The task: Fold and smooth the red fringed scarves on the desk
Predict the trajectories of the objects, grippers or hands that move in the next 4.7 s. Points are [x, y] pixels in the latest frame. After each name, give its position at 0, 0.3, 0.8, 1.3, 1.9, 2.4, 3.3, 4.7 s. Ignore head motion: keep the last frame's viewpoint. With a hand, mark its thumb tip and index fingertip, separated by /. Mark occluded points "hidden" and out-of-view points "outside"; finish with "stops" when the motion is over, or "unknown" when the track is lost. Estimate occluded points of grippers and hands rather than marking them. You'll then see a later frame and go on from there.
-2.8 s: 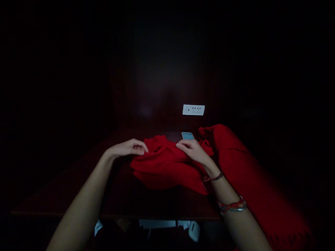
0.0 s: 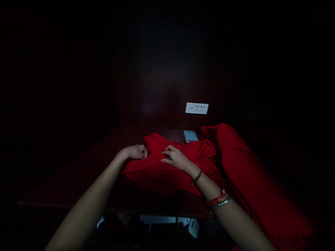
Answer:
red fringed scarf: [166, 170] [167, 166] [168, 164] [165, 163] [167, 166] [165, 164] [164, 168] [166, 169]
left hand: [144, 159]/[145, 160] [141, 154]/[144, 154] [152, 142]/[150, 137] [134, 139]/[134, 139] [162, 143]/[165, 138] [139, 145]/[142, 143] [134, 146]/[138, 148] [160, 150]/[159, 144]
right hand: [163, 160]/[162, 154] [194, 135]/[190, 137] [182, 146]/[180, 139] [189, 141]/[188, 137] [174, 143]/[171, 141] [188, 144]/[185, 143] [190, 153]/[194, 156] [175, 146]/[174, 135]

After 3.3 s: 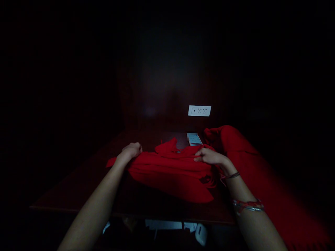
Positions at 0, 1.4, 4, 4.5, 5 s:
red fringed scarf: [169, 171] [170, 171] hidden [186, 156] [178, 159]
left hand: [139, 149]/[142, 151] [164, 152]/[163, 146] [146, 124]/[143, 122] [140, 141]/[147, 139] [138, 143]/[140, 146]
right hand: [194, 155]/[199, 158] [179, 149]/[178, 138] unknown

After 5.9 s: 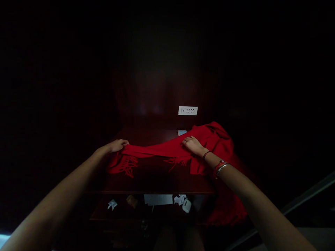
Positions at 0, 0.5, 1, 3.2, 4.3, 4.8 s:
red fringed scarf: [170, 149] [178, 131] [161, 151] [150, 144] [121, 138] [130, 131]
left hand: [131, 144]/[130, 147] [141, 116]/[145, 111] [112, 127]/[114, 127] [126, 131]/[123, 123] [116, 92]/[114, 90] [96, 105]/[90, 92]
right hand: [185, 144]/[184, 145] [191, 82]/[192, 82] [200, 102]/[199, 105] [179, 126]/[180, 127] [157, 152]/[155, 147] [195, 104]/[191, 105]

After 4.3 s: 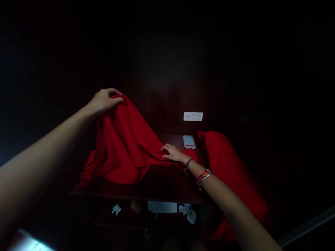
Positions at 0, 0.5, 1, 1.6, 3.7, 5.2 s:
red fringed scarf: [128, 143] [137, 136] [150, 138] [160, 165] [156, 150] [157, 159]
left hand: [125, 100]/[124, 98] [107, 112]/[103, 100] unknown
right hand: [162, 157]/[160, 152] [201, 111]/[197, 112] [235, 112]/[230, 110] [207, 114]/[205, 115] [242, 115]/[244, 115] unknown

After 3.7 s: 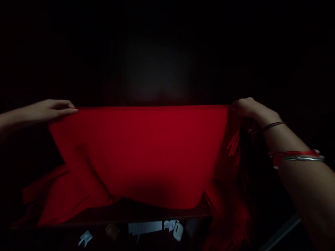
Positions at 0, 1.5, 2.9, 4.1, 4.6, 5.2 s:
red fringed scarf: [139, 155] [143, 169] [126, 177] [124, 180] [103, 178] [106, 173]
left hand: [77, 105]/[73, 111] [142, 151]/[144, 152] [111, 159]/[111, 161] [130, 150]/[133, 150] [135, 153]/[136, 153] [157, 164]/[162, 156]

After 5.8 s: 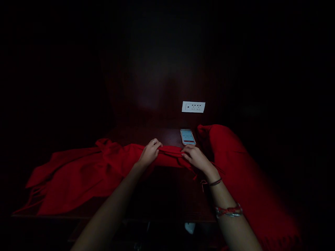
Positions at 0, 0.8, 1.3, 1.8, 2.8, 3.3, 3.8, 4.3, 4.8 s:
red fringed scarf: [110, 167] [110, 169] [106, 168] [112, 170] [112, 169] [109, 168] [117, 160] [134, 150] [137, 158]
left hand: [157, 149]/[163, 148] [155, 145]/[159, 143] [145, 139]/[144, 138] [156, 140]/[158, 142] [173, 171]/[179, 163] [158, 147]/[162, 146] [153, 124]/[156, 107] [125, 108]/[137, 98] [134, 130]/[143, 128]
right hand: [183, 154]/[180, 153] [186, 152]/[184, 151] [177, 163]/[176, 153] [200, 138]/[204, 131] [194, 145]/[195, 136] [185, 151]/[181, 149] [204, 96]/[201, 96] [228, 94]/[228, 94] [208, 127]/[205, 127]

